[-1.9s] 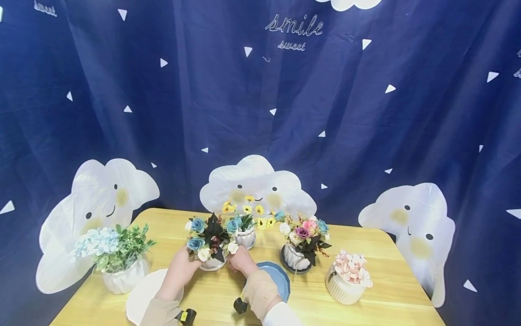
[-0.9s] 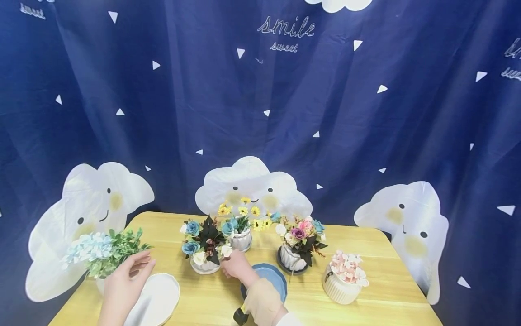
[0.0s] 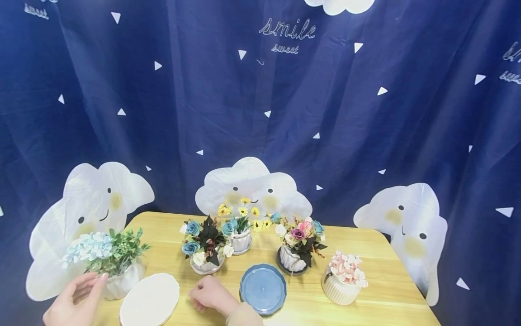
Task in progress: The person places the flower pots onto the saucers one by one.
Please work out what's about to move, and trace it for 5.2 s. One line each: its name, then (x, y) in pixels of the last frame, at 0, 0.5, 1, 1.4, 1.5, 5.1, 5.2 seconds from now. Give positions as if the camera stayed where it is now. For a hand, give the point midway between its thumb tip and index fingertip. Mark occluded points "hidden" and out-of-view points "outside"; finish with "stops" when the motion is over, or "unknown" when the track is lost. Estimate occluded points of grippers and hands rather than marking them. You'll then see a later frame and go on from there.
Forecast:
white pot with light blue flowers and green leaves: (113, 264) (113, 264) (112, 265) (112, 265) (112, 265) (118, 267) (122, 270)
left hand: (98, 276) (93, 285) (93, 275) (100, 271) (103, 269) (119, 268) (125, 278)
right hand: (189, 302) (180, 303) (179, 304) stops

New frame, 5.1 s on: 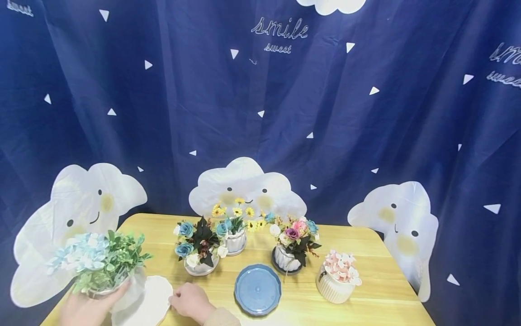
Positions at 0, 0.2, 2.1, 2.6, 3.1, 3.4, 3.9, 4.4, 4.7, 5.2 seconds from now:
white pot with light blue flowers and green leaves: (108, 271) (113, 274) (137, 283) stops
left hand: (110, 272) (116, 282) (152, 296) (151, 317) (148, 291) (136, 296) (118, 301) (81, 298) (71, 288) (74, 279)
right hand: (169, 306) (169, 306) (169, 306) (168, 306) (168, 306) (168, 306) (172, 303) (174, 301) (182, 296) (216, 289)

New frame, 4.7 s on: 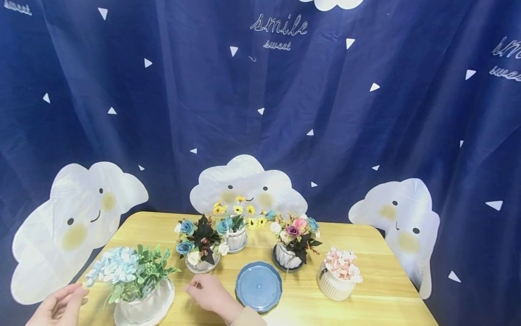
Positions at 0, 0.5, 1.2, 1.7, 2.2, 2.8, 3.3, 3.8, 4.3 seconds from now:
left hand: (74, 286) (76, 276) (111, 258) (138, 257) (166, 257) (192, 257) (213, 265) (230, 275) (235, 273)
right hand: (184, 293) (217, 286) (248, 288) (277, 287) (301, 288) (316, 286) (323, 284) (328, 280) (344, 276)

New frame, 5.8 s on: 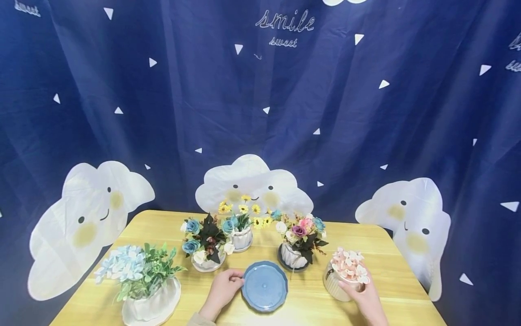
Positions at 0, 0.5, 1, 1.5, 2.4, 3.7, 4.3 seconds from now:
ribbed white pot with pale pink flowers: (346, 274) (346, 274) (349, 274) (353, 269) (329, 261) (272, 271) (266, 275)
right hand: (349, 271) (349, 271) (351, 270) (358, 266) (333, 258) (271, 266) (265, 270)

